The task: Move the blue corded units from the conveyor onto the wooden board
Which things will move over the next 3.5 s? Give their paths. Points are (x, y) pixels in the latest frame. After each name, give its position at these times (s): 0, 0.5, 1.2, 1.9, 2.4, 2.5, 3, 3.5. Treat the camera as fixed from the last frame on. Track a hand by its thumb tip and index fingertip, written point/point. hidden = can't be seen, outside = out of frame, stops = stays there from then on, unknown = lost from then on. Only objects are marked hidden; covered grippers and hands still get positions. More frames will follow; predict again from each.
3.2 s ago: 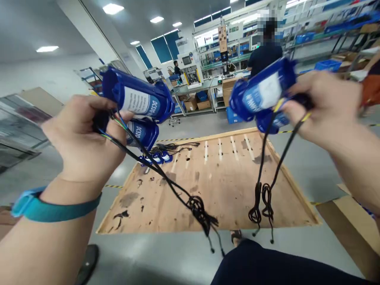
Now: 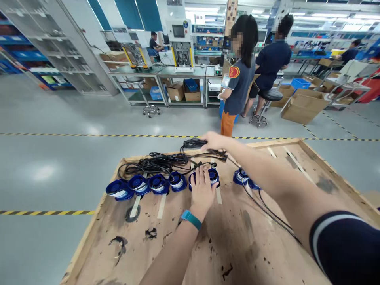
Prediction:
pair of blue corded units: (246, 179) (246, 179) (246, 179) (252, 178) (248, 177) (243, 177) (234, 179) (234, 178)
left hand: (215, 181)/(205, 168) (202, 183)/(197, 167) (235, 173)/(239, 166) (250, 183)/(254, 175) (244, 179)/(242, 179) (241, 179)/(240, 176) (239, 186)/(233, 168) (234, 178)/(232, 166)
right hand: (202, 151)/(202, 147) (207, 158)/(204, 156) (320, 266)/(321, 245) outside/(334, 272) (360, 182)/(338, 175) (329, 153)/(315, 150) (224, 150)/(215, 143) (244, 176)/(236, 162)

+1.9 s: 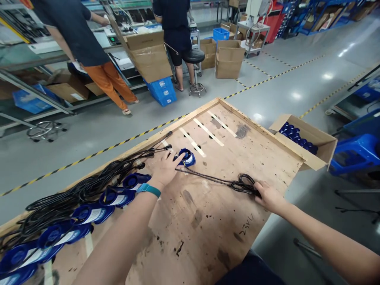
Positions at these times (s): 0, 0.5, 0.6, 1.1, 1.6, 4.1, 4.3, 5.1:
pair of blue corded units: (183, 158) (168, 164) (165, 166) (166, 168) (168, 167) hidden hidden hidden
left hand: (181, 165)/(183, 156) (171, 166)/(172, 166) (168, 168)/(168, 164) (169, 176)/(148, 164) (162, 170)/(155, 159) unknown
right hand: (258, 196)/(253, 191) (223, 132)/(217, 130) (201, 113)/(198, 113) (132, 149)/(115, 147) (170, 163)/(157, 154) outside outside outside

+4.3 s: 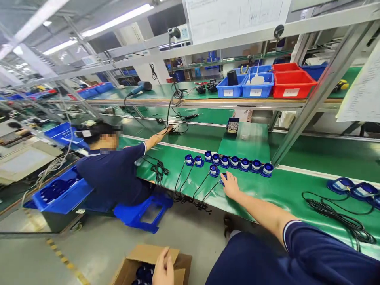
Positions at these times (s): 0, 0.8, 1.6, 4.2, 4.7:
pair of blue corded units: (194, 161) (196, 163) (197, 171) hidden hidden
right hand: (226, 188)/(221, 174) (215, 179)/(218, 180) (218, 179)/(220, 181) unknown

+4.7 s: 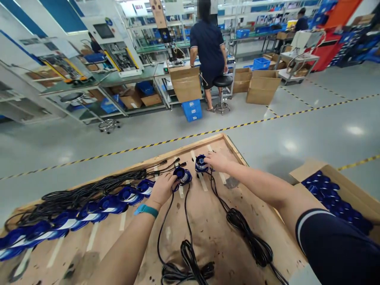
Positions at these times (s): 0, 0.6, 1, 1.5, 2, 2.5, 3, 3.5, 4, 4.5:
pair of blue corded units: (180, 177) (179, 175) (177, 177) (177, 177) (169, 183) (179, 176) (174, 177) stops
pair of blue corded units: (204, 164) (209, 162) (209, 162) (209, 162) (209, 162) (209, 162) (209, 162) (209, 162) (211, 162) (193, 173)
left hand: (178, 180)/(178, 179) (176, 180)/(176, 168) (154, 228)/(148, 220) (157, 278)/(160, 263) (180, 218)/(176, 203) (184, 184)/(179, 172) (183, 181)/(178, 169) (197, 174)/(198, 160) (209, 170)/(205, 159) (203, 176)/(190, 170)
right hand: (206, 166)/(207, 163) (217, 216)/(220, 198) (211, 279)/(203, 260) outside (173, 173)/(177, 164) (154, 162)/(151, 159) (175, 167)/(173, 162) (249, 249)/(244, 237) (234, 138)/(235, 135) (182, 155)/(181, 152)

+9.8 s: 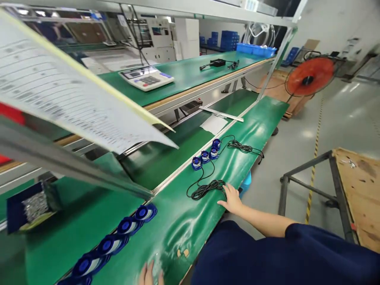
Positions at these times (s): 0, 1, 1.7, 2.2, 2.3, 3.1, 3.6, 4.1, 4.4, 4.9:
pair of blue corded units: (201, 160) (203, 156) (274, 135) (362, 175) outside outside outside outside outside outside
left hand: (163, 257)/(159, 245) (199, 161)/(196, 160) unknown
right hand: (218, 201)/(221, 186) (215, 199)/(218, 194) (297, 176)/(286, 179) outside outside outside outside outside outside outside

